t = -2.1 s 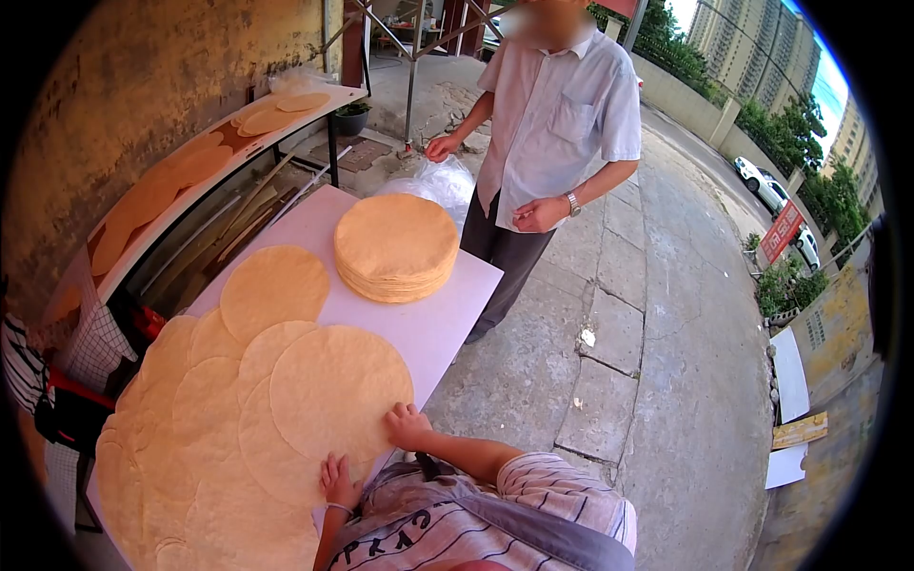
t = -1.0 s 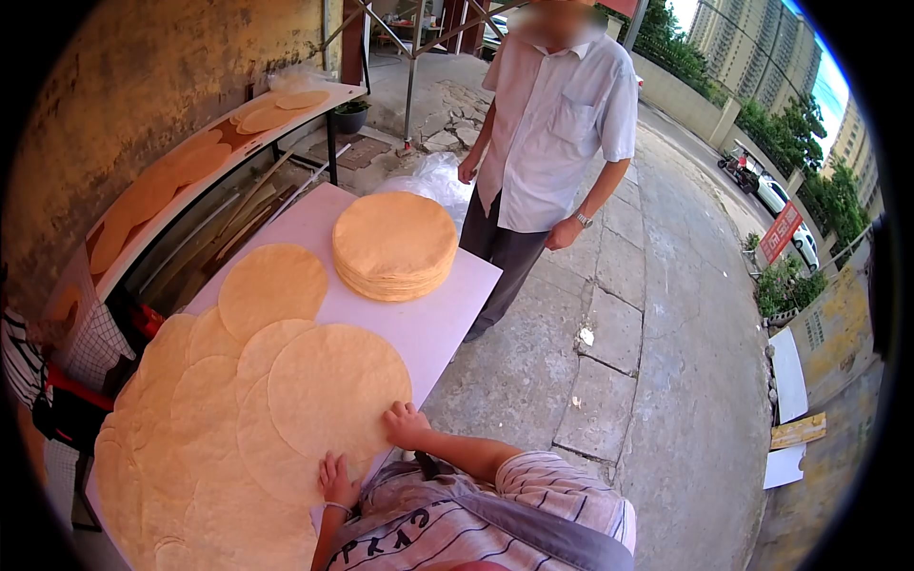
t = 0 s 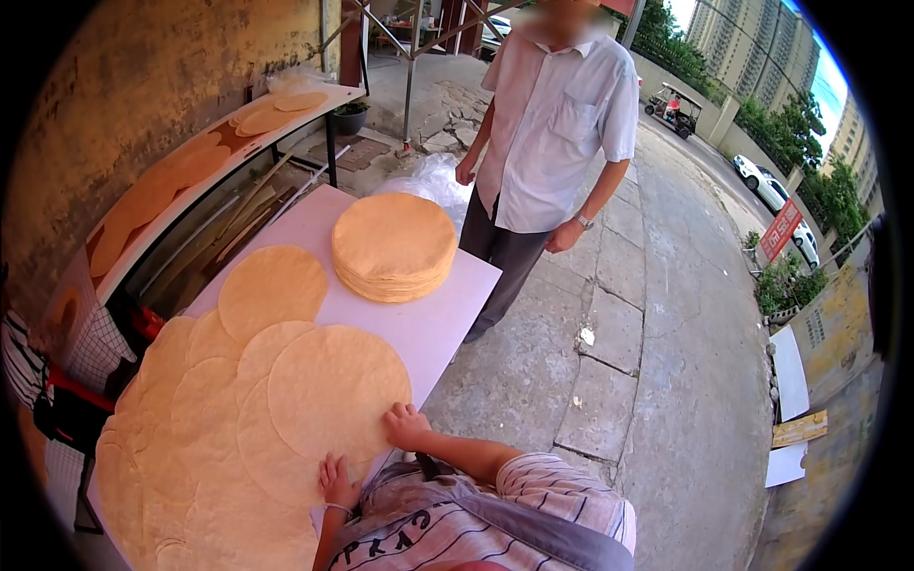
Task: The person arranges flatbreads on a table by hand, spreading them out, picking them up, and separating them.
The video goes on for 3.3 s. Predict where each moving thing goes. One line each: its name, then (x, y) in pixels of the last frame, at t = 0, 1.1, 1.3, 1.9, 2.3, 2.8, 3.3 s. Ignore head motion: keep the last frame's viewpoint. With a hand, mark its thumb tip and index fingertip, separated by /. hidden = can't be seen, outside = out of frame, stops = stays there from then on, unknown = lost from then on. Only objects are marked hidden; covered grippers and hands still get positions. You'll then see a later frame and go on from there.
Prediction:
right hand: (393, 437)/(391, 419) (394, 436)/(391, 420) (394, 437)/(390, 419) (395, 437)/(390, 418) (395, 436)/(390, 418) (399, 434)/(392, 419) (420, 438)/(401, 417)

